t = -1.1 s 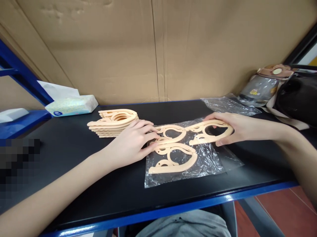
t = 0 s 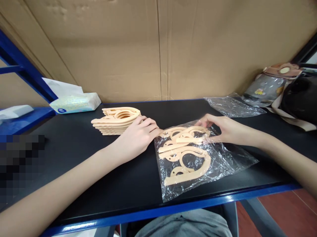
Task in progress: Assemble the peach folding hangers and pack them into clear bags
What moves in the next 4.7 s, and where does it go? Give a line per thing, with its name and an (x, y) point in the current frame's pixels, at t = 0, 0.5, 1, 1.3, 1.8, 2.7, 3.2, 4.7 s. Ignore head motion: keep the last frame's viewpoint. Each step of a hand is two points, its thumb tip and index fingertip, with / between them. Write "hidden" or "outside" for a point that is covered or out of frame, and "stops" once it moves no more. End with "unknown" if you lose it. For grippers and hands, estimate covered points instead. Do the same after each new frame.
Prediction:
peach folding hanger: (191, 135) (188, 136) (193, 140) (191, 137) (202, 134) (205, 138) (248, 99) (183, 118)
clear plastic bag: (201, 158) (202, 160) (202, 161) (202, 161) (202, 160) (201, 160) (202, 157) (198, 167)
peach folding hanger: (186, 165) (189, 166) (176, 167) stops
peach folding hanger: (171, 140) (175, 140) stops
left hand: (153, 132)/(162, 132) (162, 142)/(177, 138) (163, 144)/(176, 141) (164, 145)/(176, 142) (165, 146)/(175, 143) (164, 145)/(175, 142) (161, 142)/(175, 141) (175, 126)/(175, 127)
right hand: (203, 143)/(208, 130) (201, 142)/(192, 124) (209, 149)/(192, 126) (205, 144)/(193, 128) (204, 145)/(190, 126) (207, 136)/(197, 120) (246, 95)/(244, 86) (188, 108)/(182, 105)

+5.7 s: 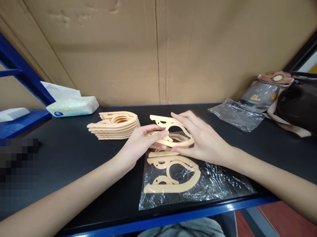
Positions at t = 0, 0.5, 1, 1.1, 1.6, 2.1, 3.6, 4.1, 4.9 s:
peach folding hanger: (173, 131) (172, 132) (171, 133) (172, 134) (234, 124) (219, 142) (193, 150) (180, 145) (178, 145)
clear plastic bag: (194, 175) (194, 175) (194, 175) (194, 175) (191, 169) (190, 170) (198, 176) (193, 168) (192, 168)
peach folding hanger: (173, 174) (173, 174) (173, 174) (173, 174) (173, 174) (173, 174) (183, 182) (179, 177) (177, 176)
left hand: (172, 132)/(169, 129) (172, 132)/(168, 129) (172, 132)/(170, 135) (172, 132)/(171, 135) (148, 140)/(162, 139) (148, 142)/(163, 140) (158, 142)/(170, 139) (158, 138)/(163, 140) (165, 145)/(177, 140)
right hand: (172, 149)/(169, 115) (171, 149)/(170, 116) (170, 151)/(170, 120) (171, 150)/(171, 120) (236, 130)/(223, 110) (226, 153)/(214, 134) (204, 162)/(210, 148) (192, 157)/(196, 141) (190, 155)/(192, 131)

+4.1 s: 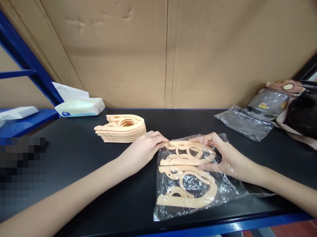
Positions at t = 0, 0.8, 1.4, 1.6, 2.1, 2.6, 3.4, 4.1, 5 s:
peach folding hanger: (188, 153) (187, 152) (183, 153) (183, 152) (182, 151) (181, 150) stops
left hand: (165, 143)/(170, 145) (172, 152)/(185, 147) (161, 141)/(169, 141) (165, 141)/(170, 141) (160, 142)/(170, 142) (164, 145)/(164, 146) (159, 157)/(160, 158) (151, 199)/(141, 194) (126, 131)/(127, 107)
right hand: (201, 165)/(206, 149) (199, 163)/(201, 138) (201, 165)/(197, 139) (200, 164)/(197, 140) (200, 161)/(195, 140) (198, 158)/(195, 141) (199, 158)/(195, 139) (215, 193)/(199, 141) (222, 143)/(213, 124)

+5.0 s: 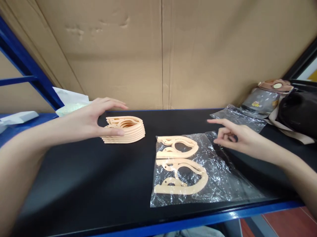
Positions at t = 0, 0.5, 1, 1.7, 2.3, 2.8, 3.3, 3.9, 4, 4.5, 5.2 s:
peach folding hanger: (121, 124) (121, 124) (125, 117) (181, 149) (180, 146) (181, 145) (181, 143) (181, 145) (181, 146) (187, 151) (242, 149)
left hand: (125, 131)/(125, 109) (119, 133)/(121, 115) (127, 125)/(122, 105) (182, 168)/(172, 133) (177, 168)/(173, 130) (176, 167)/(176, 131) (171, 157)/(168, 127) (171, 158)/(169, 130) (170, 158)/(168, 131) (179, 164)/(176, 135) (157, 175)/(174, 140)
right hand: (215, 140)/(207, 123) (204, 128)/(199, 120) (205, 130)/(200, 121) (197, 154)/(192, 155) (195, 141)/(200, 150) (195, 140)/(199, 150) (196, 141)/(199, 149) (195, 143)/(197, 151) (195, 144)/(199, 152) (191, 173)/(182, 136) (242, 157)/(235, 133)

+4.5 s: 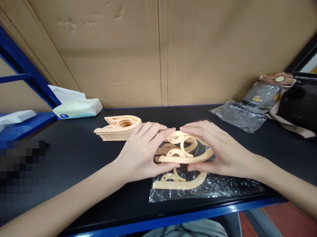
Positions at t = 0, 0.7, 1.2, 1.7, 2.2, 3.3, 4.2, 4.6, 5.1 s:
peach folding hanger: (185, 147) (242, 144) (231, 167) (213, 167) (208, 168) (186, 174) (181, 172) (180, 172) (178, 168)
clear plastic bag: (198, 176) (196, 164) (194, 164) (192, 165) (195, 164) (192, 163) (192, 164) (192, 163) (189, 160)
left hand: (177, 160)/(174, 131) (155, 172)/(173, 137) (156, 183)/(150, 168) (156, 184)/(149, 170) (156, 186)/(146, 173) (161, 202)/(144, 191) (155, 164)/(146, 166) (146, 197)/(139, 190) (152, 155)/(135, 161)
right hand: (189, 169)/(181, 132) (241, 152)/(234, 128) (241, 180)/(222, 149) (227, 182)/(206, 146) (231, 172)/(214, 145) (213, 179)/(203, 154) (209, 177)/(199, 157) (209, 182)/(198, 158) (206, 167)/(195, 138)

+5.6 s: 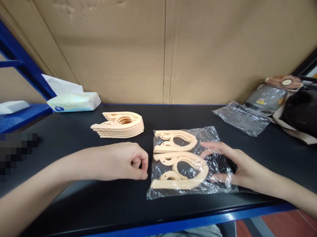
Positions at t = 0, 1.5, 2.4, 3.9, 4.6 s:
left hand: (146, 174)/(140, 179) (146, 191)/(135, 188) (152, 142)/(154, 136) (154, 145)/(152, 147) (155, 145)/(153, 147)
right hand: (212, 175)/(199, 144) (215, 171)/(205, 151) (210, 160)/(203, 130) (209, 156)/(202, 126) (197, 151)/(195, 130)

